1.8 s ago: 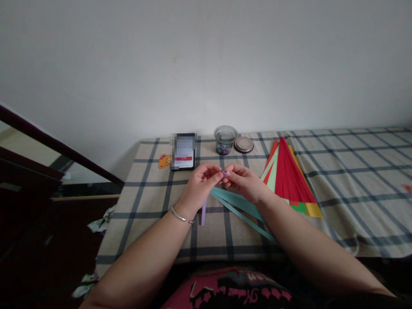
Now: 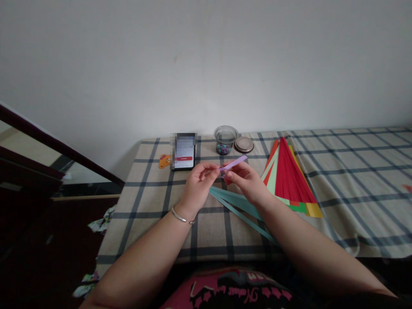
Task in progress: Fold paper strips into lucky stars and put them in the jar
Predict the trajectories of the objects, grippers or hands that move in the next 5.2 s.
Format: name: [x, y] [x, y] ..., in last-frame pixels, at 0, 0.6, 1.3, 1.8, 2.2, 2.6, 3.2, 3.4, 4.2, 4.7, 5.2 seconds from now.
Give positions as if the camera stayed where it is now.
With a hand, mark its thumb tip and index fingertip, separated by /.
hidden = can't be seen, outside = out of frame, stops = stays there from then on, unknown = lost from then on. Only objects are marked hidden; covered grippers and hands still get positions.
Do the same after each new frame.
left hand: [219, 170]/[217, 168] [225, 176]/[224, 175] [226, 176]/[223, 173] [222, 173]/[221, 173] [223, 172]/[220, 172] [225, 173]/[223, 172] [225, 176]/[226, 170] [224, 174]/[226, 170] [222, 173]/[225, 172] [222, 174]/[229, 169] [222, 174]/[227, 167]
right hand: [225, 174]/[223, 166] [228, 173]/[225, 176] [226, 172]/[228, 173] [226, 169]/[227, 170] [227, 170]/[229, 170] [227, 172]/[229, 171] stops

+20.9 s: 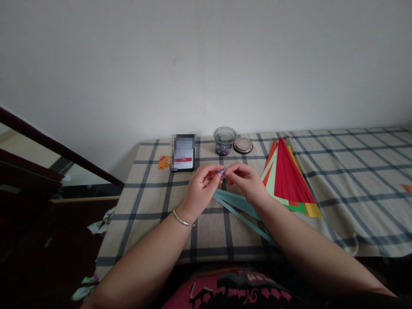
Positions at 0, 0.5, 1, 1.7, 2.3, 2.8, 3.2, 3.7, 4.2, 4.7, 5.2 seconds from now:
left hand: [221, 175]/[222, 169] [220, 175]/[222, 173] stops

